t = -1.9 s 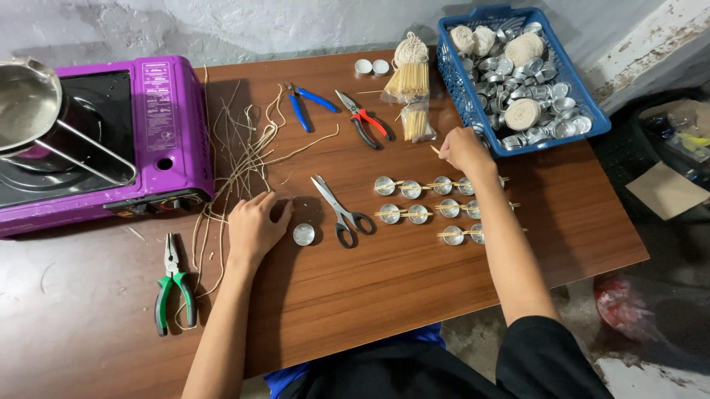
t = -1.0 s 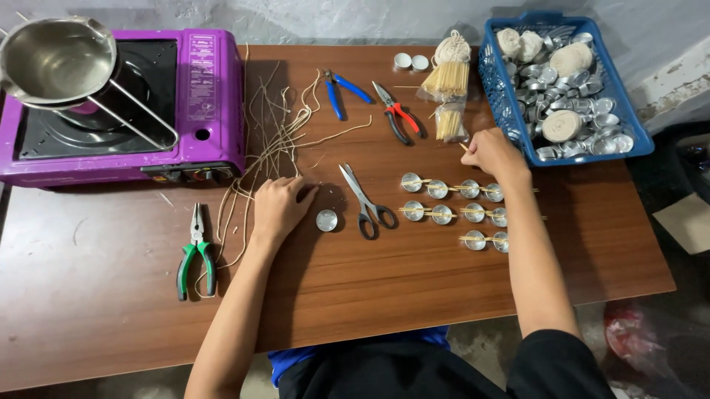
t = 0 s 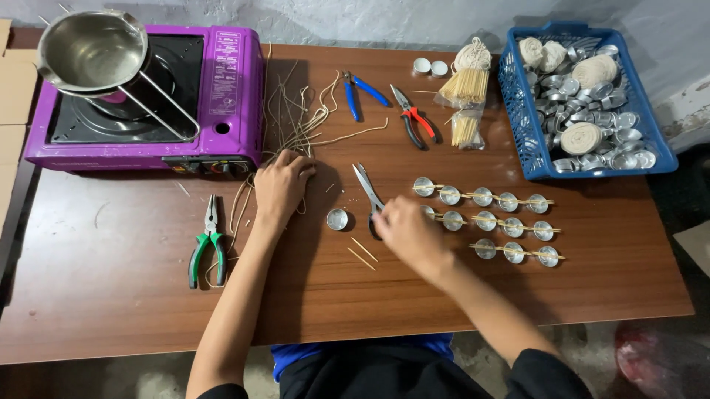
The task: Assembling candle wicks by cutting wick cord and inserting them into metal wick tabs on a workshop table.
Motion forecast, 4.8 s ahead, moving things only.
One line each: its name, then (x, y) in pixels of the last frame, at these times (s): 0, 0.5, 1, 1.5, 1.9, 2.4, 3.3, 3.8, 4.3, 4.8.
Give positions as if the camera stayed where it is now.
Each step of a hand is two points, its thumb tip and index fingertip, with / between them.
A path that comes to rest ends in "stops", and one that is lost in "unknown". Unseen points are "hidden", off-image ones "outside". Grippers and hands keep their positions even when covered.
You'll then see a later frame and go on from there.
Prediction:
blue-handled wire cutters: (358, 92) (358, 92) (363, 87) (361, 182) (351, 183) (347, 182) (347, 180) (351, 178) (351, 186) (352, 185)
length of wick cord: (309, 158) (316, 160) (310, 156) (313, 159) (322, 160) (323, 162) (323, 162) (319, 157) (311, 163) (322, 159)
left hand: (314, 170)/(310, 164) (323, 174)/(321, 166) (315, 159)/(313, 159) (313, 161)/(317, 160) (314, 164)/(319, 163) (313, 163)/(319, 162) (316, 165)/(318, 165) (307, 160)/(316, 158) (313, 170)/(317, 154) (323, 161)/(324, 160)
right hand: (375, 216)/(389, 221) (354, 110)/(370, 90) (358, 109)/(381, 84) (360, 171)/(358, 189) (351, 174)/(350, 192) (347, 178)/(351, 195) (344, 187)/(355, 189) (350, 186)/(357, 185) (352, 197)/(360, 179) (352, 198)/(360, 179)

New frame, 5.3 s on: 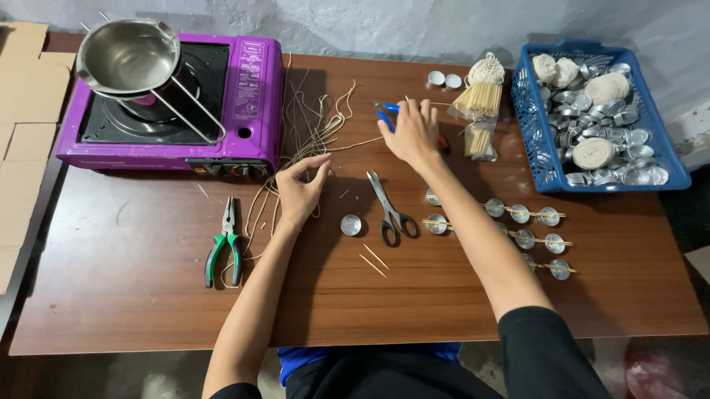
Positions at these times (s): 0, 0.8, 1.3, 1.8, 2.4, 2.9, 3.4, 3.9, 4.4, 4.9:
pair of wooden toothpicks: (375, 260) (375, 260) (376, 254) (371, 255) (399, 216) (385, 204) (382, 196) stops
length of wick cord: (330, 158) (337, 169) (353, 176) (356, 176) (379, 192) (381, 197) (379, 195) (381, 194) (381, 195) hidden
left hand: (331, 164)/(332, 155) (340, 172)/(337, 165) (355, 177)/(353, 173) (357, 180)/(358, 174) (379, 195)/(380, 186) (385, 198)/(386, 194) stops
right hand: (382, 124)/(400, 110) (370, 257)/(383, 243) (385, 260)/(391, 262) (383, 260)/(387, 261) (395, 228)/(401, 222) (387, 212)/(386, 206) (386, 201)/(382, 194) (387, 197)/(383, 185) (386, 198)/(382, 191) (386, 202)/(384, 194)

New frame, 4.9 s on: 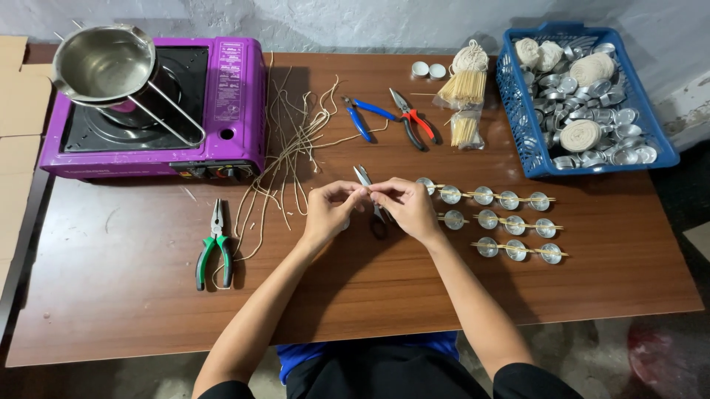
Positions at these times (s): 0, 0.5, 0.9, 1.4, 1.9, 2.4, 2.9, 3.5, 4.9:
left hand: (369, 190)/(369, 187) (365, 188)/(365, 188) (366, 190)/(363, 187) (368, 188)/(363, 187) (369, 187)/(370, 185) (364, 189)/(366, 190) (364, 191)/(364, 192) (346, 191)/(352, 188) (354, 193)/(354, 199)

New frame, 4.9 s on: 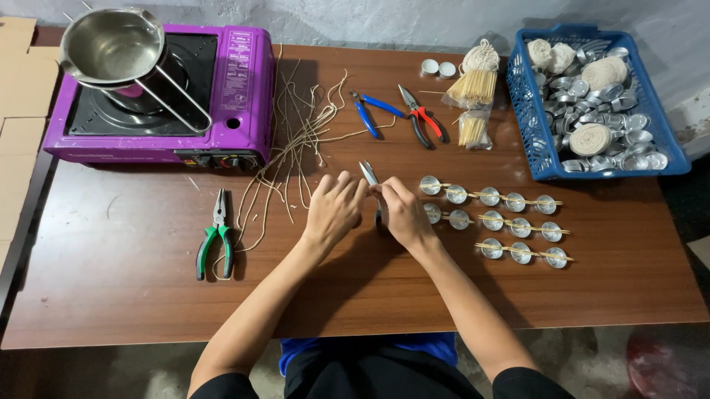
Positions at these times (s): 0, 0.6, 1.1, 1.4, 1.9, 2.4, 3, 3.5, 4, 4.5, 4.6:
pair of wooden toothpicks: (371, 188) (364, 190) (376, 181) (373, 186) (373, 189) (358, 205) (372, 188) (378, 183) (374, 186) (371, 193) (371, 193)
length of wick cord: hidden (362, 189) (375, 181) (372, 186) hidden hidden hidden (377, 183) hidden hidden hidden
left hand: (359, 188)/(359, 194) (359, 187)/(351, 187) (371, 189)/(377, 188) (374, 195)/(372, 189) (372, 186)/(359, 172) (363, 197)/(366, 192) (368, 188)/(370, 184) (373, 193)/(376, 185) (370, 189)/(369, 186) (367, 192)/(365, 188) (366, 193)/(364, 190)
right hand: (374, 191)/(372, 191) (372, 191)/(368, 190) (383, 183)/(380, 181) (379, 185)/(376, 183) (373, 192)/(370, 189) (362, 201)/(361, 191) (378, 188)/(379, 180) (383, 184)/(385, 173) (377, 187)/(373, 183) (373, 194)/(371, 193) (371, 194)/(370, 195)

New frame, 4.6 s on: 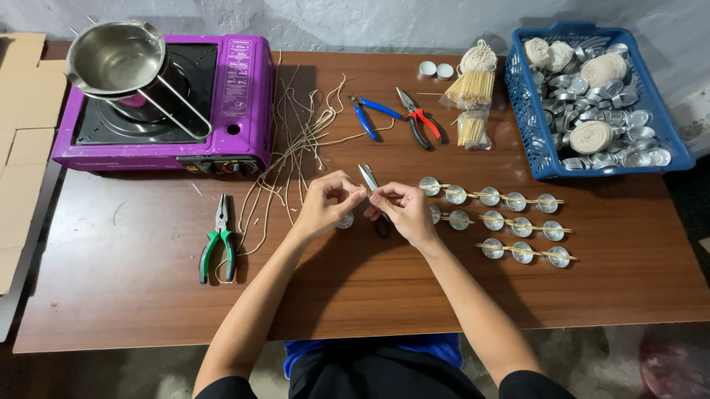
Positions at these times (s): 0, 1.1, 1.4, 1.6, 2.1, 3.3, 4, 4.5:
pair of wooden toothpicks: (369, 194) (363, 204) (360, 203) (360, 203) (333, 187) (347, 184) (337, 174) (334, 171)
black-handled scissors: (379, 201) (379, 201) (379, 201) (379, 201) (422, 204) (402, 211) (392, 199) (370, 156)
length of wick cord: hidden hidden hidden hidden hidden (347, 186) (337, 177) (334, 173)
left hand: (364, 194)/(363, 191) (360, 210)/(359, 203) (358, 210)/(357, 203) (358, 209)/(356, 205) (349, 190)/(347, 185) (350, 189)/(348, 186) (338, 178)/(336, 172) (335, 175)/(332, 167)
right hand: (369, 195)/(368, 196) (366, 202)/(367, 198) (364, 202)/(365, 200) (364, 201)/(364, 199) (373, 189)/(372, 189) (408, 217)/(406, 206) (397, 226)/(412, 205) (367, 186)/(388, 170)

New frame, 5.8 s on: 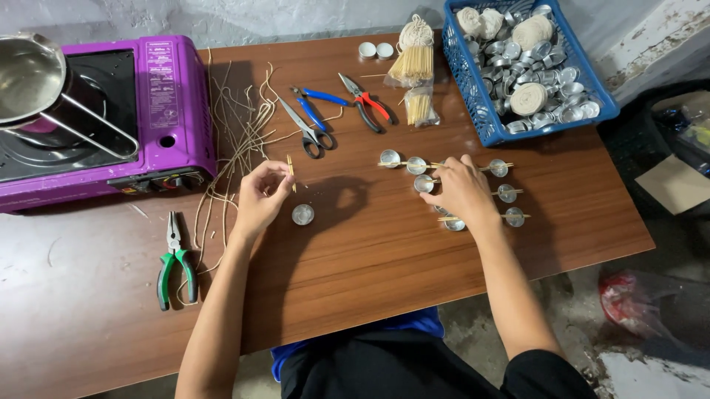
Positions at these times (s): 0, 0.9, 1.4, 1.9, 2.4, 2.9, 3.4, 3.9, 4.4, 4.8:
metal tealight cup with toothpicks: (424, 184) (384, 193) stops
metal tealight cup with toothpicks: hidden hidden hidden hidden (444, 204) (444, 204) (443, 205) (442, 205) (420, 193) (418, 193)
right hand: (423, 198)/(436, 179) (393, 202)/(398, 185) (393, 191)/(398, 190) (385, 192)/(390, 187) (455, 208)/(453, 195) (444, 210)/(443, 194) (438, 209)/(435, 199) (438, 215)/(439, 199) (415, 204)/(415, 185) (422, 192)/(424, 189)

